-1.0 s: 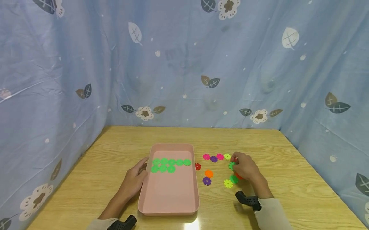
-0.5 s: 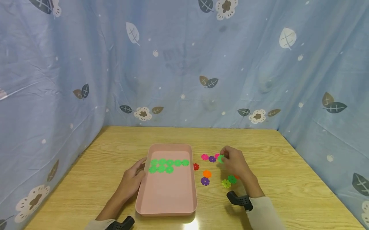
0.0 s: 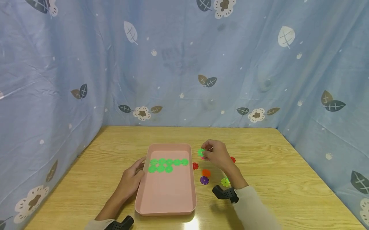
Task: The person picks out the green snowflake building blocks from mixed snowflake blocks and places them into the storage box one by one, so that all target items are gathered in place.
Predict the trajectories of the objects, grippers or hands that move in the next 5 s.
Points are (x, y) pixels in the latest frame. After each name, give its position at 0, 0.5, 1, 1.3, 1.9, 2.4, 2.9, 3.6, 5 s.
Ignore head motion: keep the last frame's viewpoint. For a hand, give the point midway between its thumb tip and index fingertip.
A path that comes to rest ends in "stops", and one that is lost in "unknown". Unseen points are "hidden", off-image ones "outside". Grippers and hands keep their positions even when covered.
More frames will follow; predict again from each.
green snowflake block: (201, 152) (184, 157) (177, 161) (177, 166) (177, 170) stops
right hand: (203, 152) (186, 156) (180, 159) (179, 164) (182, 167) (181, 169) (180, 159) (209, 153) (228, 181)

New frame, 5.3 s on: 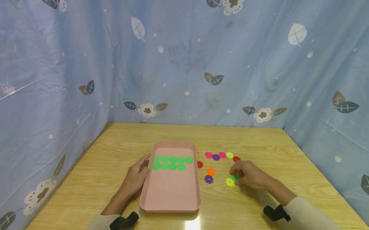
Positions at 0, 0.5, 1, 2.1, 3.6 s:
green snowflake block: (235, 177) (235, 177) (234, 177) (198, 165) (189, 167)
right hand: (233, 180) (234, 182) (235, 178) (200, 163) (189, 168)

